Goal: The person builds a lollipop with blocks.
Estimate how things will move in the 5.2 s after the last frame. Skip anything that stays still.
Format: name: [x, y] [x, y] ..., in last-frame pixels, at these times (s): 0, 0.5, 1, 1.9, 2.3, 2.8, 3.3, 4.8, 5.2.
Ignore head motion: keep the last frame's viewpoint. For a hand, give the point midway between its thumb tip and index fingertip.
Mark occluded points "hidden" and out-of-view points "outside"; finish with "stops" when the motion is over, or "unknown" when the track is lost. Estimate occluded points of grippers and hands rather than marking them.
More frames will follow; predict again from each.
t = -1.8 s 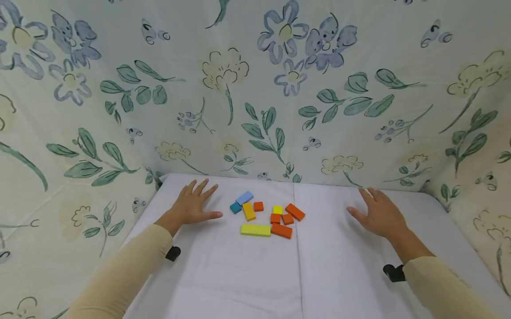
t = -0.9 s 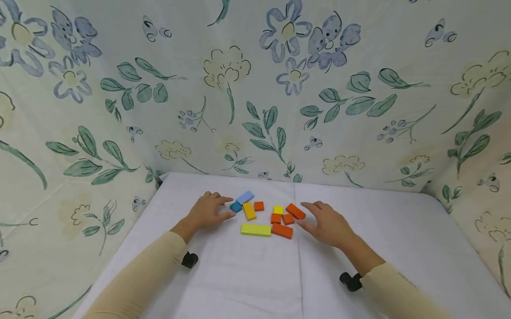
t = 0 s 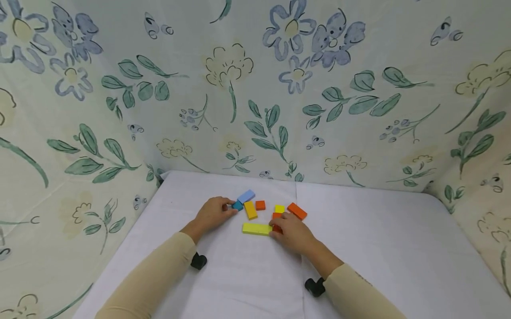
long yellow block: [257, 229] [258, 231] [254, 237] [252, 237] [252, 238] [258, 244] [267, 252] stops
teal square block: [238, 206] [238, 206] [238, 206] [238, 206] [238, 206] [238, 206] [238, 206] [239, 207] [251, 211]
left hand: [240, 209] [240, 209] [240, 209] [239, 208] [239, 208] [239, 208] [239, 208] [240, 211] [251, 215]
right hand: [273, 233] [272, 241] [265, 253] [256, 238] [256, 240] [262, 246] [272, 255] stops

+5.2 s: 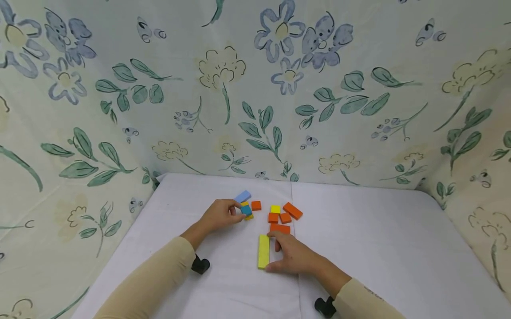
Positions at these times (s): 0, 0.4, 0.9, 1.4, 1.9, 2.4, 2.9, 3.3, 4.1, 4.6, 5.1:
long yellow block: [263, 252] [263, 252] [264, 252] [264, 252] [264, 251] [264, 252] [264, 252] [264, 252] [264, 255] [266, 260] [271, 264]
teal square block: [247, 211] [258, 221] [262, 228] [264, 229] [265, 230] [265, 230] [265, 230] [265, 230] [265, 233] [267, 236] [273, 240]
left hand: [247, 215] [259, 225] [263, 229] [265, 230] [266, 231] [270, 239] [271, 240] [271, 240] [271, 243] [272, 247] [278, 251]
right hand: [269, 253] [269, 253] [269, 253] [270, 255] [270, 255] [271, 256] [270, 256] [285, 238] [294, 233] stops

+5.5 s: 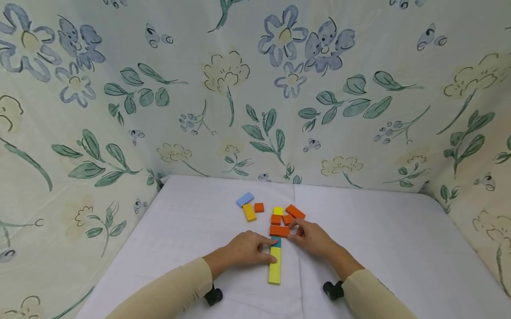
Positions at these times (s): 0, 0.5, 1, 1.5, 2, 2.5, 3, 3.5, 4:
right hand: [293, 236] [289, 237] [289, 237] [290, 236] [286, 221] [280, 220] stops

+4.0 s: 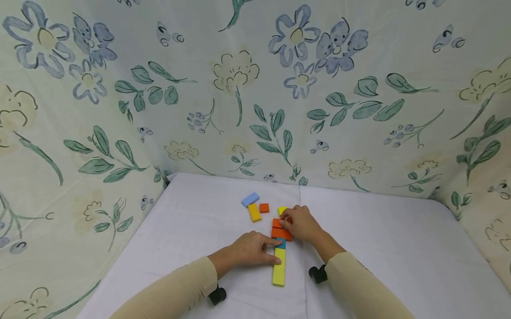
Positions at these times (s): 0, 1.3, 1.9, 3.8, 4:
right hand: [284, 224] [298, 218] [300, 221] [293, 227] [293, 227]

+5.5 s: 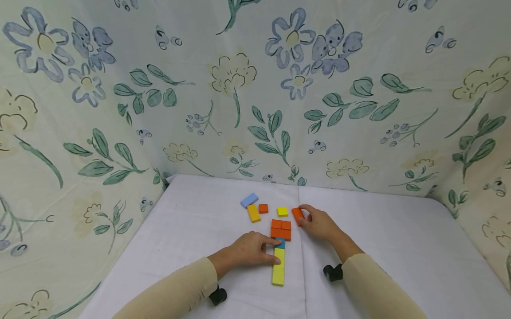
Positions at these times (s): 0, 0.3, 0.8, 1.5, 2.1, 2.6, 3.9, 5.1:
amber rectangular block: [254, 214] [254, 214] [254, 214] [254, 214] [254, 214] [254, 214] [255, 212] [265, 218]
left hand: [286, 254] [285, 254] [286, 254] [286, 254] [286, 254] [286, 254] [256, 214] [268, 220]

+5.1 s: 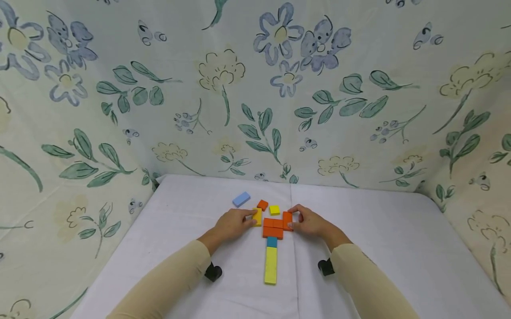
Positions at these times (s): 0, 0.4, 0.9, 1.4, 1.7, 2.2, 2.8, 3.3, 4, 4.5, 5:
left hand: [260, 219] [262, 219] [263, 220] [263, 220] [264, 218] [274, 211] [278, 212] [280, 215] [276, 208] [265, 204] [263, 204]

